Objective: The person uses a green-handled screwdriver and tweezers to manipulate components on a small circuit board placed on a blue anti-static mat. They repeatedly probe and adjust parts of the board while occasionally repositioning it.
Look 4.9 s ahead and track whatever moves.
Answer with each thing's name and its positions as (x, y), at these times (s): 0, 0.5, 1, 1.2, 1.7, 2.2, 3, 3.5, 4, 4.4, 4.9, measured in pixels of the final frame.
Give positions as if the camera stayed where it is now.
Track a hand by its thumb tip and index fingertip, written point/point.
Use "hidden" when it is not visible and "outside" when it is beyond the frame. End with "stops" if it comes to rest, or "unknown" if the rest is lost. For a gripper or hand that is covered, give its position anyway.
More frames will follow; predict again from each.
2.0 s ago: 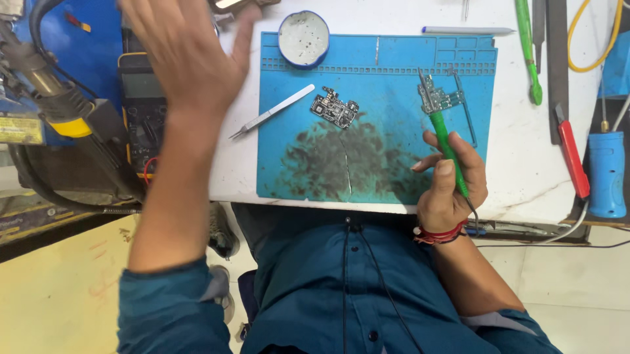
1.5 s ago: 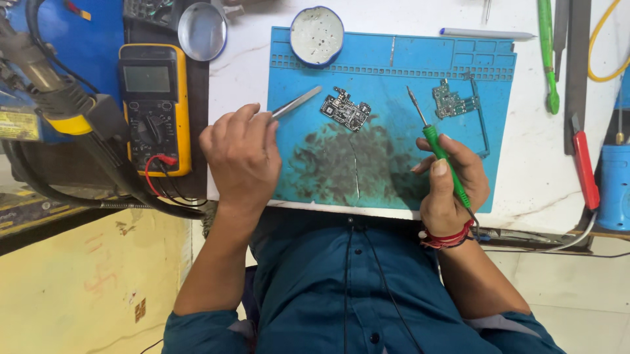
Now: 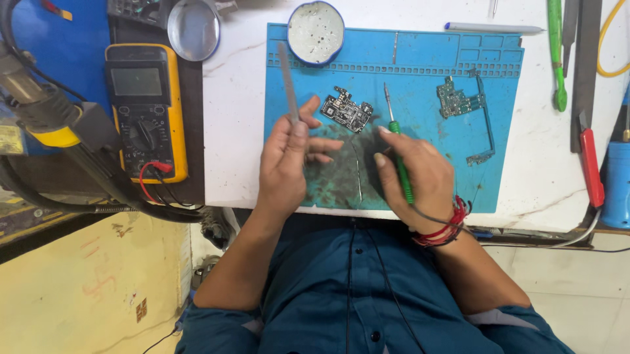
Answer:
metal tweezers: (292, 101) (304, 132) (287, 147) (301, 130) (314, 132) stops
green-handled soldering iron: (399, 150) (388, 132) (392, 131) (406, 126) (416, 155) stops
small black circuit board: (348, 111) (360, 116) (357, 117) (358, 113) stops
left hand: (298, 125)/(314, 124) (312, 154)/(328, 154) (321, 146)/(315, 126) (333, 129)/(329, 114) (340, 125)/(340, 113) stops
right hand: (381, 158)/(385, 132) (374, 145)/(376, 111) (380, 143)/(380, 115) (400, 150)/(412, 107) (403, 149)/(410, 143) stops

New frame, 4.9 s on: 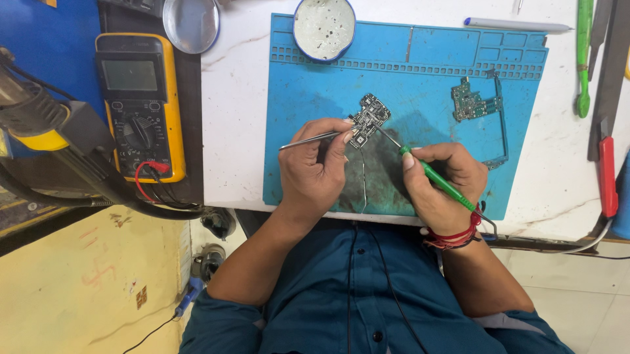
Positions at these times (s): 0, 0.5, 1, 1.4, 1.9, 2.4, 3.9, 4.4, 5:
green-handled soldering iron: (424, 167) (423, 168) (422, 166) (421, 166) (421, 169) (421, 168) (407, 134) (404, 130) (423, 160)
right hand: (409, 157)/(417, 154) (409, 158)/(416, 156) (408, 155)/(415, 154) (409, 155)/(416, 153) (405, 157)/(411, 155) (405, 157)/(409, 154) (399, 152)/(394, 117) (377, 148)/(388, 111) (407, 146)/(416, 132)

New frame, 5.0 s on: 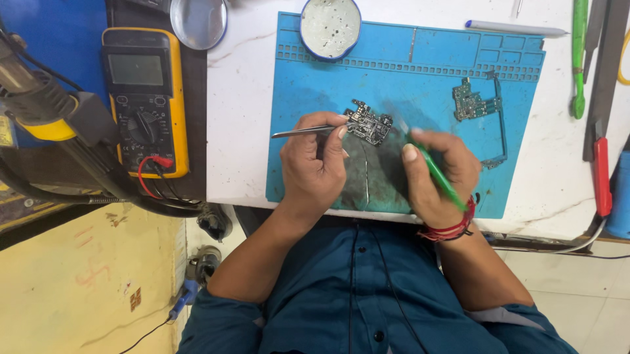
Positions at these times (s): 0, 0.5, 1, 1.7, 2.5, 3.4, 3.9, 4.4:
green-handled soldering iron: (424, 157) (418, 169) stops
right hand: (408, 143)/(418, 130) (397, 152)/(407, 153) (396, 153)/(406, 153) (398, 153)/(406, 153) (396, 152)/(404, 153) (398, 153)/(407, 154) stops

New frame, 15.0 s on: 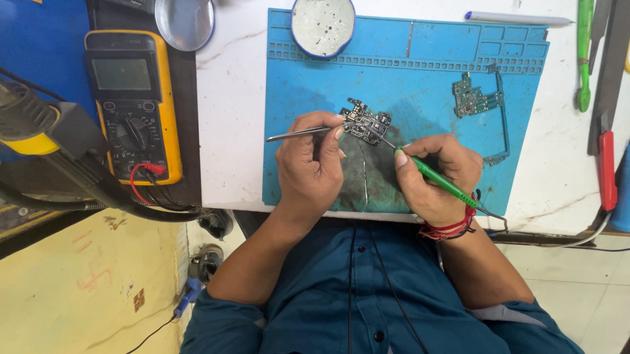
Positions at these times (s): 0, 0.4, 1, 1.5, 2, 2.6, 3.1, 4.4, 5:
green-handled soldering iron: (423, 168) (426, 169) (402, 159) (399, 144) (423, 170) stops
right hand: (402, 151)/(411, 152) (404, 151)/(413, 152) (383, 152)/(383, 134) (366, 151)/(382, 122) (406, 161)/(416, 154) (400, 158)/(409, 158) stops

